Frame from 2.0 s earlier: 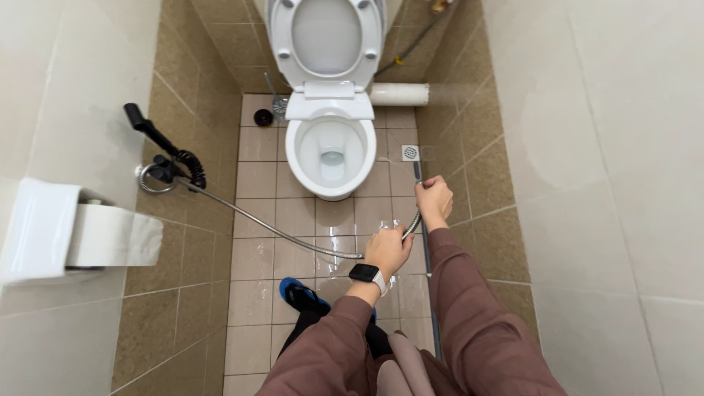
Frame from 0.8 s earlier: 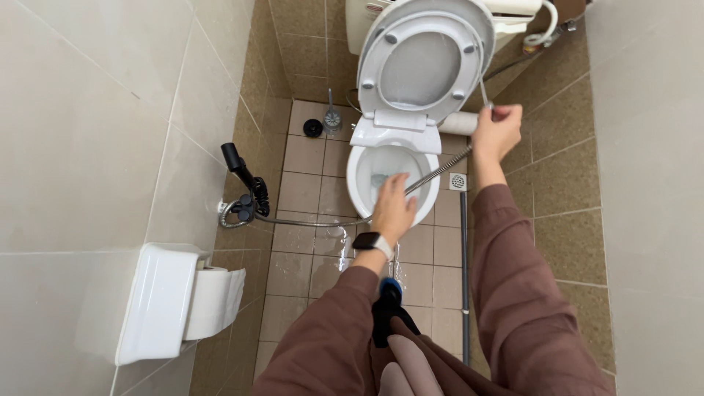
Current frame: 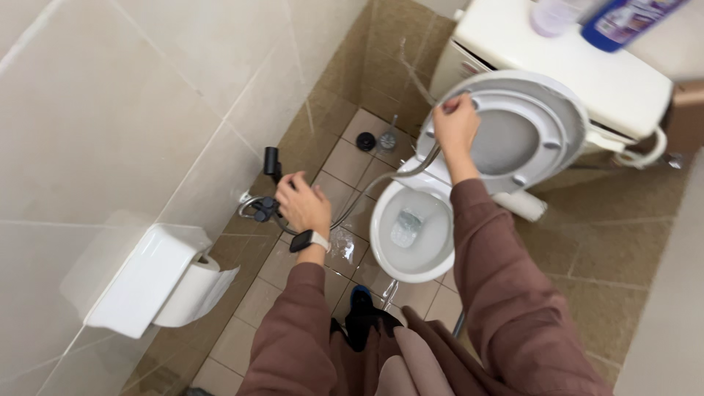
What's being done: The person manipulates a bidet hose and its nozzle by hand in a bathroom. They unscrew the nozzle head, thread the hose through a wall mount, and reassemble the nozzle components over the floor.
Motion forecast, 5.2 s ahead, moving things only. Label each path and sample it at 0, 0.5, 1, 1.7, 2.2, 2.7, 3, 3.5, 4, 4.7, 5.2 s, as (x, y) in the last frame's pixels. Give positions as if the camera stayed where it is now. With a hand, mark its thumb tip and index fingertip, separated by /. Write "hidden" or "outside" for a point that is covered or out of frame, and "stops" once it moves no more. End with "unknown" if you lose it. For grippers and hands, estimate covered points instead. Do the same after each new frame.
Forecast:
flexible metal hose: (357, 200) (331, 212) (341, 200) (327, 206) (324, 218) (344, 210) (346, 219) (331, 215) (299, 217) (279, 197) (290, 125)
left hand: (317, 188)/(303, 173) (267, 212)/(254, 211) (273, 214)/(258, 217) (265, 218)/(264, 221) (271, 220)/(271, 220) (273, 214)/(271, 217) (266, 207)/(260, 214) (301, 205)/(297, 207) (303, 253)/(295, 253) (243, 205)/(240, 205) (281, 138)/(260, 121)
right hand: (439, 106)/(449, 108) (364, 128)/(372, 127) (359, 70)/(371, 74) (362, 146)/(369, 145) (344, 168)/(351, 169) (358, 166)/(366, 167) (366, 168)/(373, 171) (350, 165)/(358, 165) (323, 96)/(331, 91) (370, 90)/(375, 88) (413, 48)/(420, 44)

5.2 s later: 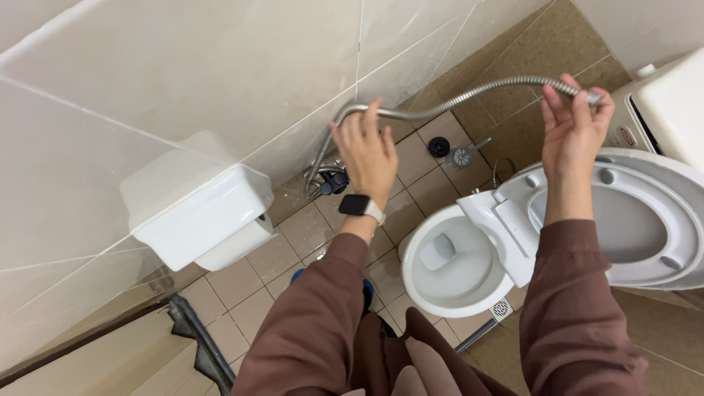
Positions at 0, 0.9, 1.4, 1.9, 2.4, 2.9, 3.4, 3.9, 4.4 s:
flexible metal hose: (401, 114) (386, 151) (328, 172) (313, 197) (318, 163) (331, 170) (326, 167) stops
left hand: (388, 125)/(378, 99) (381, 219)/(385, 204) (315, 193)/(307, 184) (308, 243)/(291, 222) (329, 219)/(319, 198) (320, 208)/(321, 181) (331, 202)/(327, 174) (312, 193)/(311, 177) (318, 190)/(309, 177)
right hand: (584, 92)/(592, 90) (463, 154)/(474, 147) (415, 168)/(413, 159) (325, 227)/(324, 219) (362, 128)/(378, 130) (423, 129)/(441, 121) (405, 199)/(415, 187) (422, 225)/(425, 217) (402, 220)/(405, 210)

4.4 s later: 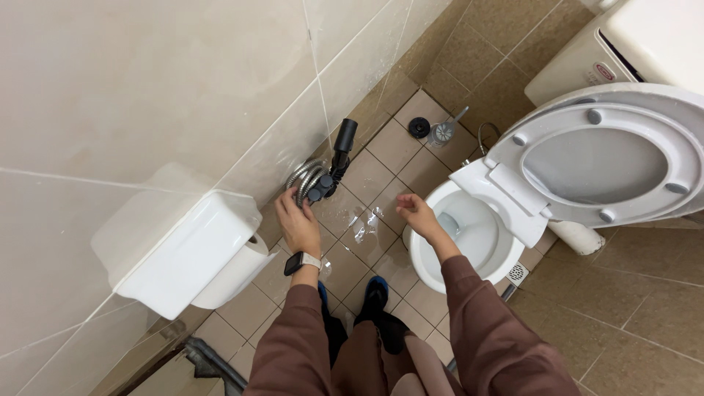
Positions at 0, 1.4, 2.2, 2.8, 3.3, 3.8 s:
white flush lever: hidden outside outside outside outside (679, 191)
left hand: (305, 200)/(293, 189) (469, 248)/(477, 232) (456, 276)/(463, 255) (586, 265)/(597, 247) (556, 216)/(561, 200) (563, 214)/(568, 196)
right hand: (398, 209)/(398, 199) (540, 296)/(554, 283) (512, 337)/(531, 325) (643, 252)/(675, 238) (668, 226)/(691, 198) (652, 218)/(677, 197)

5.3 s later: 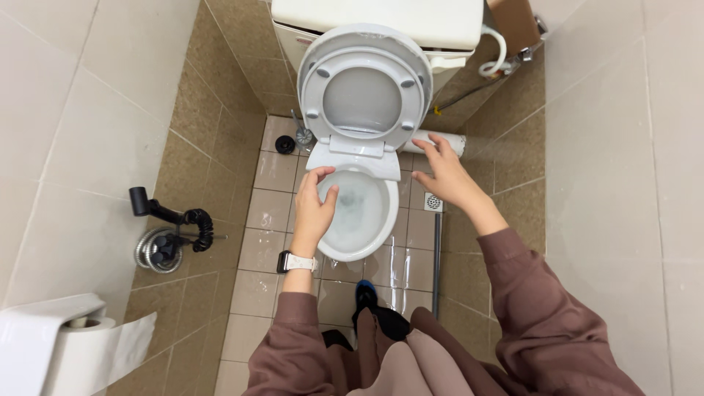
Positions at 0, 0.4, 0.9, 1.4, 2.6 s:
left hand: (334, 188)/(330, 171) (294, 224)/(290, 206) (385, 298)/(393, 282) (480, 373)/(493, 342) (386, 360)/(383, 322)
right hand: (414, 177)/(416, 140) (390, 242)/(397, 209) (431, 340)/(450, 309) (464, 378)/(494, 347) outside/(404, 360)

